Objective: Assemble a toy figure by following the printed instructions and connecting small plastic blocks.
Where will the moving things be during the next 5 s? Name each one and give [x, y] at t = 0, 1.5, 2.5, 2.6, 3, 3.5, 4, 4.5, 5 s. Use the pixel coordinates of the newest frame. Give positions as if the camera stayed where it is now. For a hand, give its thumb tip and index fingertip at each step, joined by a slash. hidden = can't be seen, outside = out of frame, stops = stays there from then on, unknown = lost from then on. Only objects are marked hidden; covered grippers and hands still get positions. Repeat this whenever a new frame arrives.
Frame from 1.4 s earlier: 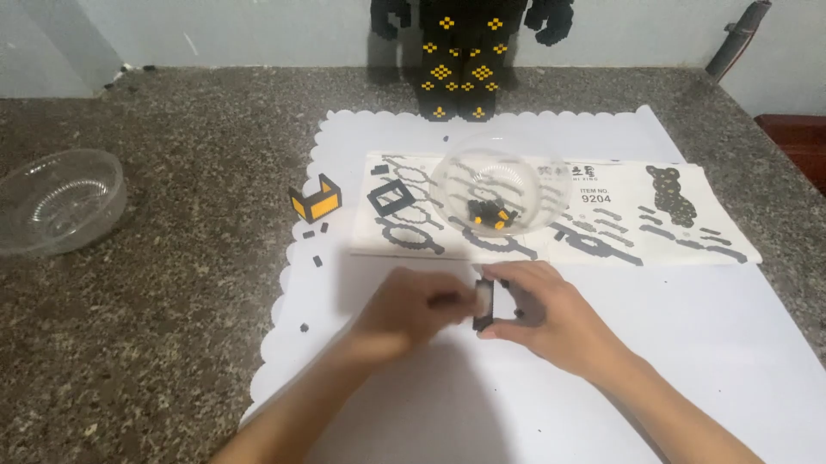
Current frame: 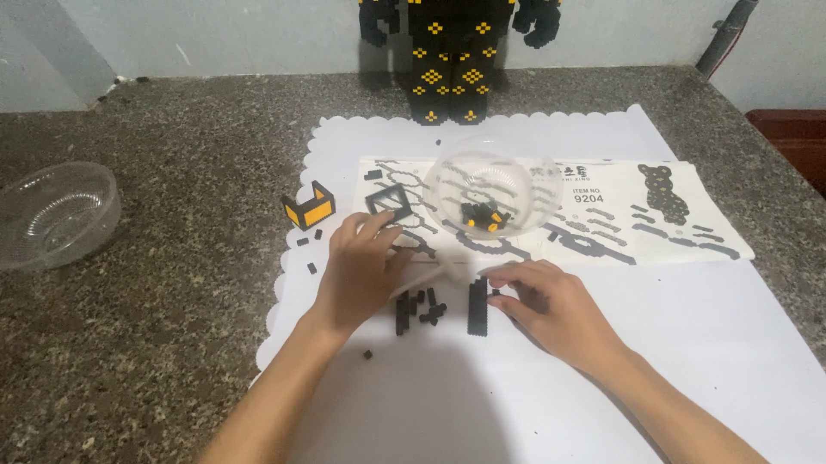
black rectangular block frame: [388, 202] [476, 287] [501, 289] [496, 287] [499, 272] [483, 264] [497, 266] [488, 275] [488, 280]
black rectangular block frame: [388, 202] [482, 289] [509, 292] [503, 288] [504, 271] [490, 262] [502, 265] [498, 276] [499, 281]
left hand: [407, 250]/[399, 232] [461, 264]/[470, 284] [485, 293]/[484, 274] [485, 290]/[480, 269] [486, 302]/[492, 285] [478, 293]/[478, 283] [478, 293]/[486, 254] [473, 302]/[481, 269] [469, 299]/[487, 260]
right hand: [493, 300]/[488, 281] [495, 297]/[472, 279] [503, 296]/[494, 264] [503, 292]/[493, 262] [514, 282]/[507, 251] [497, 294]/[498, 256] [492, 305]/[504, 243] [493, 306]/[498, 248] [489, 309]/[495, 253]

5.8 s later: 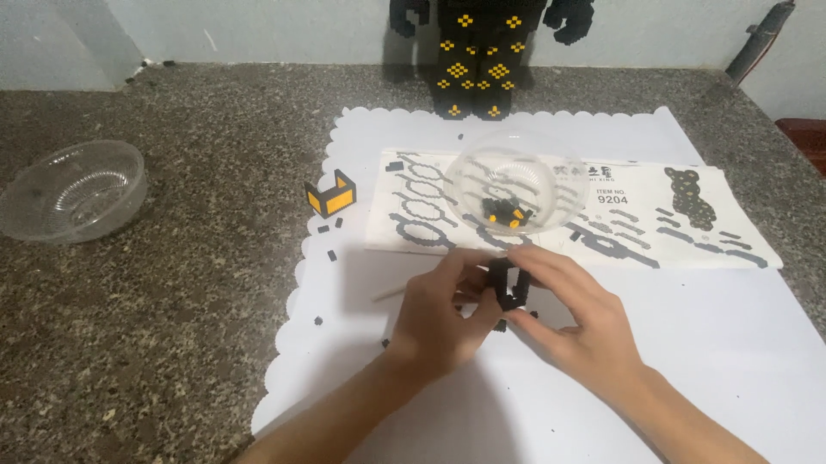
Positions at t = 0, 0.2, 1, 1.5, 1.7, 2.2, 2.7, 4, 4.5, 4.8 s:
black rectangular block frame: [503, 284] [506, 286] [510, 282] [516, 285] [516, 286] [507, 296] [508, 293] [520, 284] [525, 288] [527, 293]
black rectangular block frame: [514, 285] [514, 288] [517, 282] [521, 284] [522, 284] [513, 296] [514, 292] [525, 283] [531, 287] [533, 291]
left hand: [490, 296]/[496, 263] [493, 291]/[505, 268] [483, 296]/[501, 269] [495, 306]/[508, 289] [499, 301]/[513, 289] [489, 311]/[503, 291] [491, 306]/[508, 287] [514, 315]/[520, 284] [524, 320]/[527, 271] [523, 322]/[527, 273]
right hand: [509, 312]/[513, 262] [510, 314]/[516, 267] [514, 310]/[521, 256] [513, 311]/[508, 249] [511, 309]/[505, 250] [502, 321]/[496, 260] [506, 318]/[498, 258] [518, 324]/[519, 240] [546, 310]/[529, 243] [542, 311]/[518, 248]

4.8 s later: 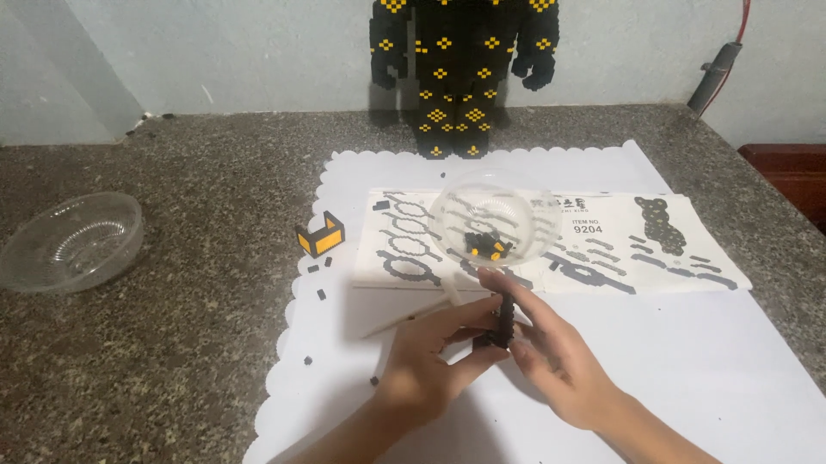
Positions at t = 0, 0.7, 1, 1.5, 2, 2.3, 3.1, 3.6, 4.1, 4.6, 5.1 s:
black rectangular block frame: [502, 321] [503, 326] [505, 328] [511, 332] [514, 335] [509, 318] [492, 311] [439, 284] [402, 284] stops
black rectangular block frame: [507, 320] [513, 323] [516, 324] [521, 332] [527, 333] [521, 317] [507, 311] [530, 298] [501, 317] [484, 292] [490, 292]
left hand: [500, 350]/[502, 301] [501, 354]/[504, 305] [501, 357]/[504, 301] [503, 366]/[511, 309] [499, 367]/[526, 307] [501, 360]/[509, 312] [496, 345]/[500, 307] [420, 280]/[431, 263] [472, 307]/[472, 280] [466, 297]/[464, 283] [470, 297]/[472, 288]
right hand: [515, 338]/[491, 279] [520, 344]/[505, 276] [529, 326]/[501, 275] [526, 341]/[505, 280] [540, 341]/[541, 270] [544, 337]/[543, 267] [521, 339]/[533, 265] [543, 282]/[528, 253] [509, 315]/[498, 265] [514, 306]/[503, 285] [521, 300]/[507, 286]

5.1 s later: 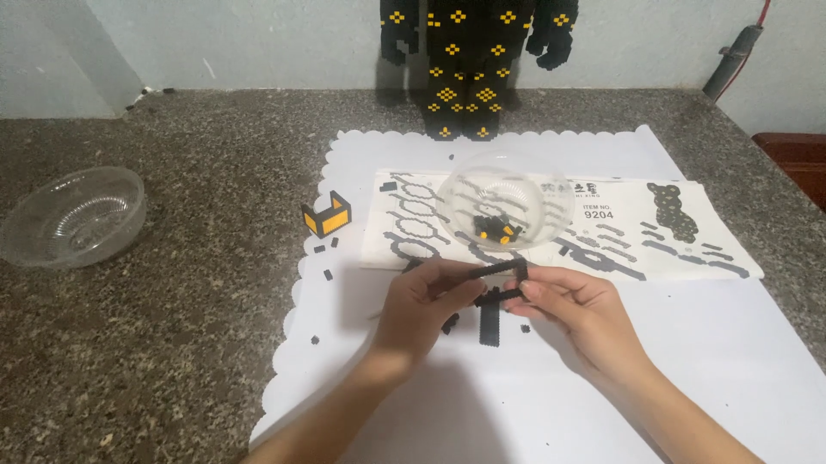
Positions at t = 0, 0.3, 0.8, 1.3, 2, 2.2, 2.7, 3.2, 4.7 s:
black rectangular block frame: [498, 281] [494, 281] [489, 288] [499, 306] [500, 312] [500, 311] [503, 317] [502, 316] [495, 298]
left hand: [478, 286]/[480, 277] [474, 279]/[478, 271] [471, 287]/[476, 273] [487, 301]/[489, 290] [483, 297]/[490, 282] [487, 298]/[489, 283] [487, 300]/[489, 293] [487, 301]/[492, 293] [474, 279]/[476, 277]
right hand: [529, 290]/[514, 275] [528, 292]/[516, 275] [521, 294]/[511, 278] [511, 300]/[494, 284] [514, 300]/[484, 284] [515, 301]/[491, 285] [511, 312]/[503, 283] [505, 309]/[490, 286] [518, 294]/[494, 278]

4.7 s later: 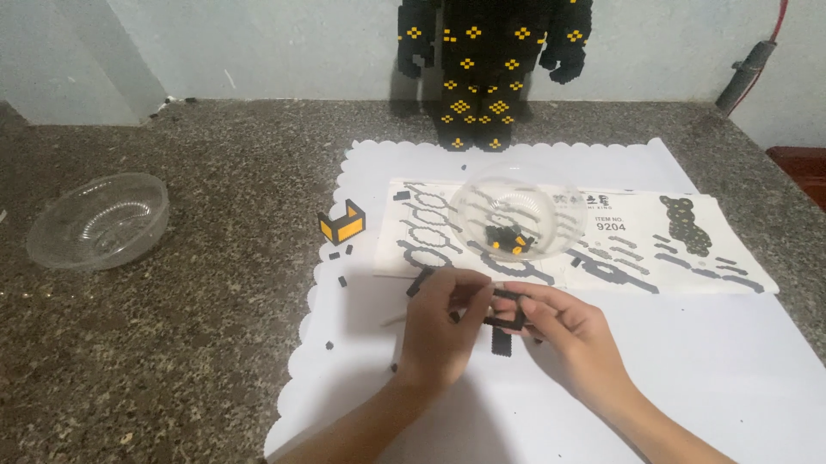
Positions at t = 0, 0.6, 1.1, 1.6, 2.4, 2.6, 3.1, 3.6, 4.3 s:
black rectangular block frame: [505, 308] [510, 317] [515, 321] [518, 320] [442, 299] [444, 292] [436, 281] [426, 270] [426, 270]
long black block plate: [502, 338] [502, 338] [502, 338] [502, 338] [503, 324] [506, 324] [511, 319] stops
left hand: [484, 289]/[486, 287] [503, 311]/[500, 300] [494, 305]/[506, 300] [502, 305]/[516, 302] [420, 266]/[438, 270] [422, 281]/[443, 274] [435, 301]/[452, 290] [450, 292]/[468, 274] [485, 296]/[487, 293]
right hand: [527, 305]/[504, 288] [521, 311]/[506, 294] [523, 314]/[511, 292] [526, 310]/[514, 289] [489, 347]/[490, 303] [490, 352]/[493, 295] [507, 331]/[504, 284] [509, 330]/[501, 290] [515, 322]/[507, 287]

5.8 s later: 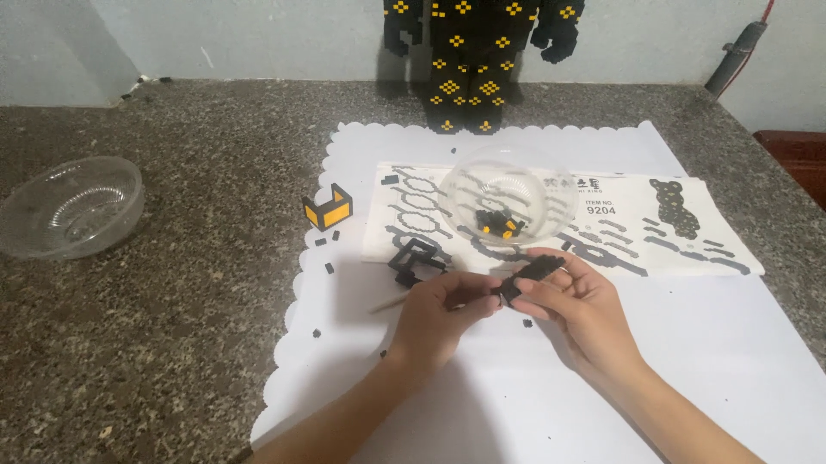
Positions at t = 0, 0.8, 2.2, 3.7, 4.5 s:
long black block plate: [530, 277] [526, 282] [526, 285] [527, 289] [524, 295]
right hand: [526, 288]/[529, 259] [520, 283]/[536, 288] [521, 287]/[533, 286] [516, 291]/[507, 276] [514, 299]/[506, 285]

